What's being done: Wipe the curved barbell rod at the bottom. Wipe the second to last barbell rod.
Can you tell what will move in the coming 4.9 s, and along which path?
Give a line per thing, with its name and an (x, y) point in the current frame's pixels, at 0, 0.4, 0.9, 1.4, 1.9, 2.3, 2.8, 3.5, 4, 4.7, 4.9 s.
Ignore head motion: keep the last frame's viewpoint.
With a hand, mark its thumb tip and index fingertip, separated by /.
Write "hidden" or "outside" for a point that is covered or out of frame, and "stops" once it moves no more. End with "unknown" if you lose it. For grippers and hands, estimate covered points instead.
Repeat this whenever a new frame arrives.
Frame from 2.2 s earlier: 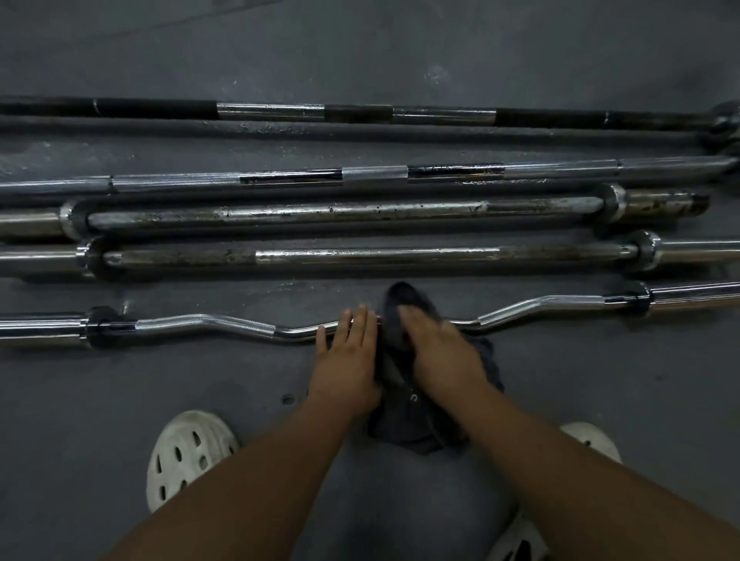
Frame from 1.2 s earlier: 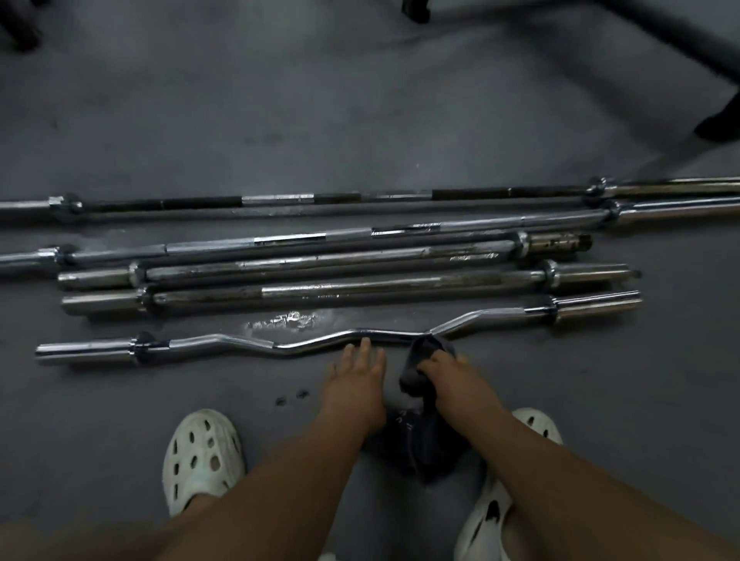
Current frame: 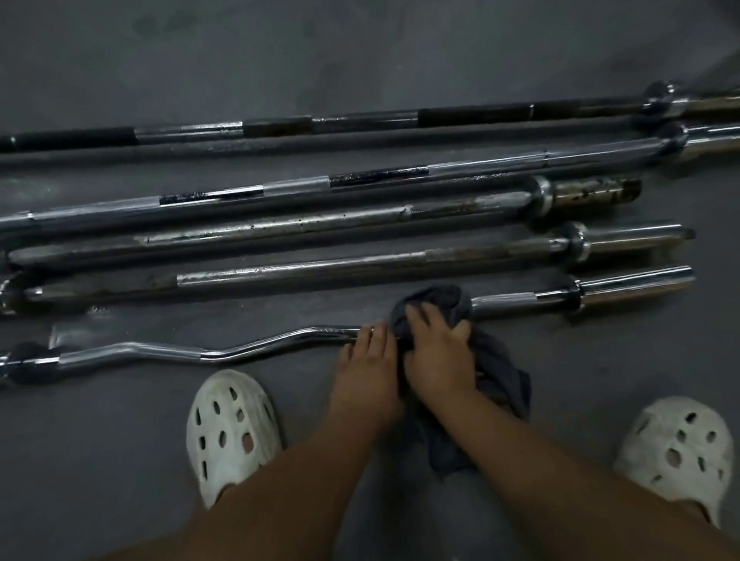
dark gray cloth: (462, 376) (465, 393) (514, 382) (512, 381) (519, 407) (553, 418) (702, 441) (578, 338) (540, 323) (527, 332) (519, 323)
chrome curved EZ curl bar: (312, 332) (308, 335) (313, 336) (312, 335) (312, 344) (319, 349) stops
short straight barbell with chrome sleeves: (303, 268) (303, 268) (303, 268) (303, 268) (303, 268) (303, 268) (303, 268) (305, 255) (301, 287) stops
left hand: (396, 386)/(389, 325) (450, 379)/(436, 327) (483, 368)/(460, 304) (480, 362)/(462, 298) (485, 390)/(471, 321) (593, 376)/(577, 315) outside (522, 259)/(540, 219) (457, 305)/(473, 249) (432, 312)/(454, 252) (430, 305)/(452, 256)
right hand: (416, 346)/(413, 303) (455, 350)/(436, 304) (545, 341)/(543, 284) (543, 338)/(540, 286) (562, 373)/(555, 315) (609, 343)/(600, 341) outside (629, 264)/(625, 247) (531, 250)/(534, 227) (546, 286)/(544, 271) (542, 238)/(532, 250)

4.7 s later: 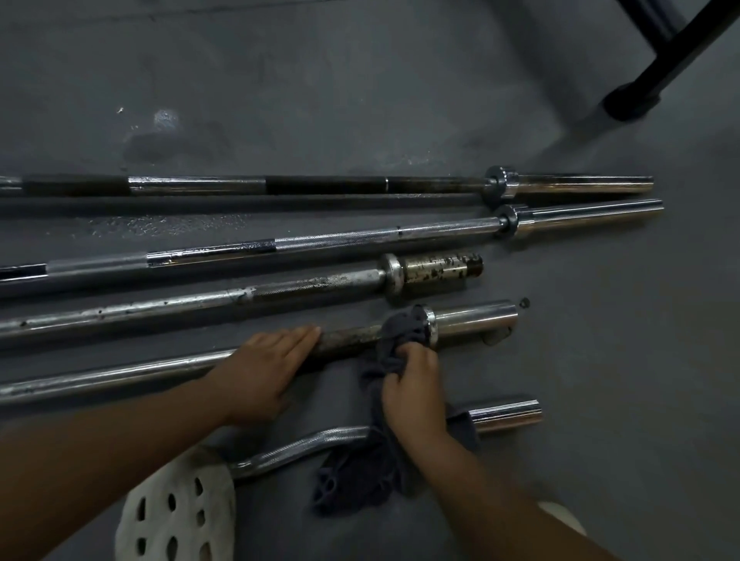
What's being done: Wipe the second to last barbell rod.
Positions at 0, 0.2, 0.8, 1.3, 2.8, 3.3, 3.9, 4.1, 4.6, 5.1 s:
dark gray cloth: (377, 428) (371, 416) (380, 407) (361, 428) (381, 428) (365, 428) (378, 415) (365, 433) (375, 423) (372, 421)
short straight barbell with chrome sleeves: (127, 374) (127, 376) (120, 376) (111, 380) (129, 375) (120, 375) (125, 373) (121, 373) (109, 378) (124, 374)
left hand: (274, 415)/(307, 337) (272, 406)/(305, 340) (279, 414)/(303, 340) (288, 407)/(318, 326) (291, 401)/(321, 319) (293, 398)/(321, 319) (292, 400)/(323, 319) (292, 398)/(320, 320) (292, 403)/(322, 319) (284, 418)/(311, 328)
right hand: (397, 374)/(396, 357) (393, 323)/(388, 331) (401, 321)/(429, 301) (356, 375)/(335, 343) (405, 365)/(400, 316) (335, 383)/(321, 348) (393, 352)/(393, 318) (352, 374)/(329, 331) (384, 363)/(377, 327) (380, 362)/(372, 326)

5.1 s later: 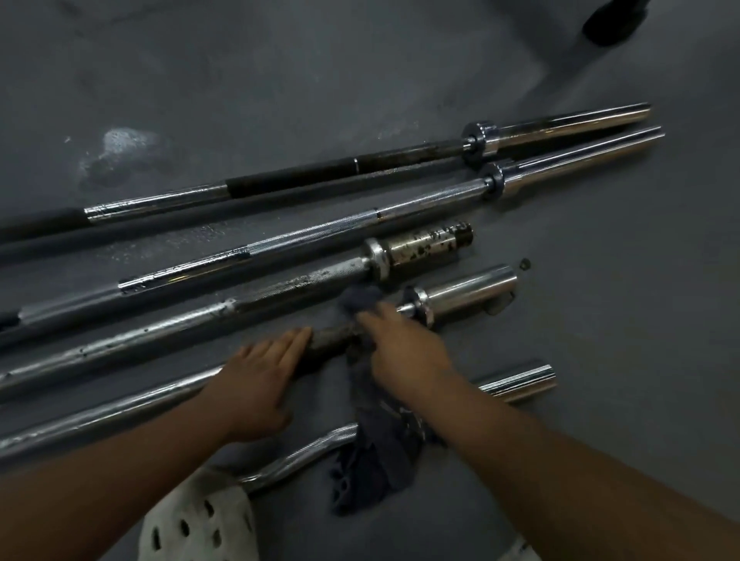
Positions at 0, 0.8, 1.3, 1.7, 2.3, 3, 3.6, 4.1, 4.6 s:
dark gray cloth: (377, 414) (357, 420) (359, 419) (346, 421) (342, 422) (342, 429) (351, 416) (375, 405) (362, 414)
short straight barbell with chrome sleeves: (129, 404) (120, 411) (108, 412) (106, 414) (99, 416) (97, 417) (96, 413) (107, 413) (99, 411)
left hand: (287, 425)/(302, 329) (297, 406)/(308, 321) (296, 410)/(309, 322) (287, 405)/(301, 338) (274, 366)/(285, 350) (266, 362)/(271, 353) (278, 361)/(271, 345) (299, 369)/(278, 350) (282, 369)/(271, 350)
right hand: (376, 353)/(362, 317) (363, 385)/(345, 336) (369, 378)/(359, 349) (338, 388)/(306, 350) (345, 386)/(317, 346) (338, 398)/(302, 353) (363, 381)/(336, 330) (409, 356)/(393, 301) (381, 378)/(349, 335)

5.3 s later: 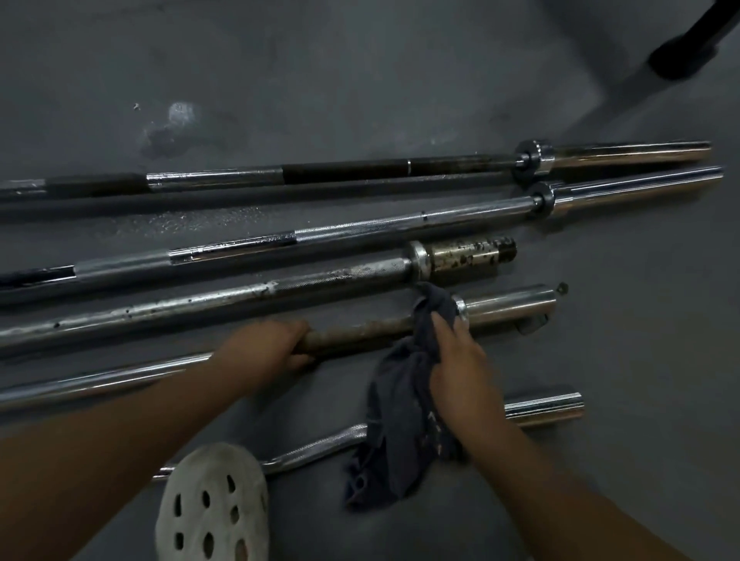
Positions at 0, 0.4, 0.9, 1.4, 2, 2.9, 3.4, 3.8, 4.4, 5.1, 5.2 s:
dark gray cloth: (402, 405) (372, 425) (381, 409) (384, 409) (384, 409) (359, 420) (354, 419) (340, 426) (381, 411) (352, 428) (377, 412)
left hand: (310, 359)/(300, 340) (312, 360)/(302, 338) (314, 356)/(296, 338) (310, 362)/(292, 337) (306, 366)/(295, 344) (301, 358)/(289, 341) (294, 361)/(287, 346) (293, 359)/(287, 353) (302, 361)/(284, 343) (307, 367)/(289, 352) (305, 360)/(284, 338)
right hand: (437, 361)/(431, 312) (368, 367)/(353, 332) (407, 372)/(396, 321) (405, 370)/(389, 324) (406, 367)/(403, 323) (345, 374)/(335, 316) (351, 371)/(357, 320) (313, 403)/(297, 349) (392, 369)/(398, 325) (345, 390)/(337, 342) (393, 362)/(399, 322)

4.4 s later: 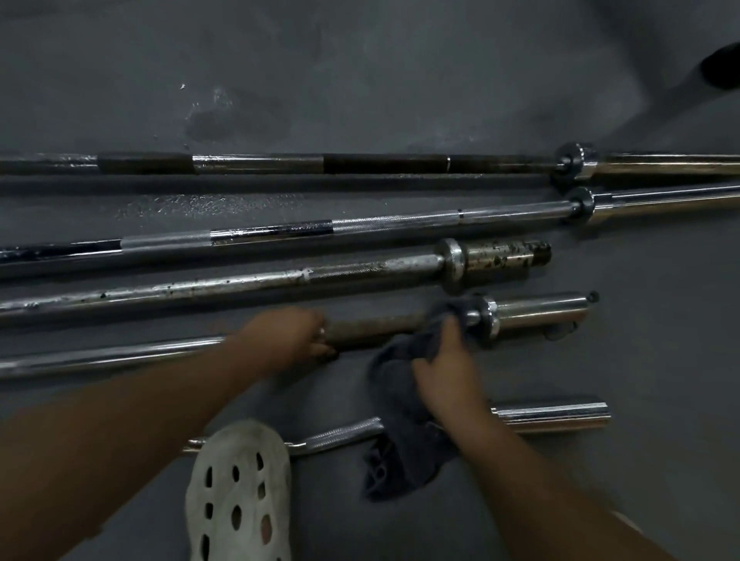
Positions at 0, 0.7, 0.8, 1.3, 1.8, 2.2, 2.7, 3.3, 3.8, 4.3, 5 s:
dark gray cloth: (407, 405) (379, 419) (402, 406) (373, 406) (412, 402) (360, 410) (373, 419) (325, 529) (271, 528) (289, 443) (294, 435)
short straight barbell with chrome sleeves: (179, 348) (177, 351) (177, 348) (180, 348) (182, 349) (180, 348) (189, 348) (121, 395) (121, 395) (166, 351) (172, 351)
left hand: (331, 349)/(314, 331) (337, 356)/(318, 340) (334, 349)/(314, 326) (334, 354)/(316, 337) (328, 349)/(316, 328) (318, 350)/(314, 337) (324, 354)/(314, 319) (174, 462)/(170, 354) (26, 477)/(47, 390) (142, 397)/(154, 353) (185, 367)/(175, 343)
right hand: (421, 365)/(429, 321) (373, 381)/(368, 334) (421, 358)/(429, 318) (383, 371)/(389, 331) (436, 358)/(450, 325) (373, 375)/(381, 329) (387, 394)/(386, 339) (327, 480)/(346, 375) (273, 498)/(303, 419) (276, 369)/(290, 330) (301, 372)/(308, 341)

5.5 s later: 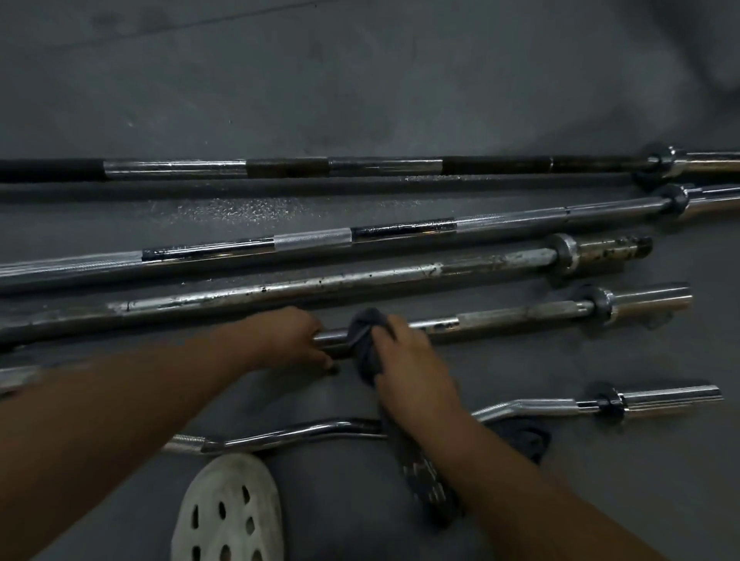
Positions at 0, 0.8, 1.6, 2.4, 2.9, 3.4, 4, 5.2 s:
dark gray cloth: (416, 434) (420, 430) (423, 425) (443, 416) (448, 413) (418, 422) (447, 418) (453, 416)
right hand: (386, 366)/(376, 334) (399, 348)/(386, 320) (427, 359)/(423, 319) (459, 362)/(460, 315) (375, 387)/(365, 340) (422, 363)/(406, 315) (390, 387)/(376, 332) (375, 405)/(345, 348)

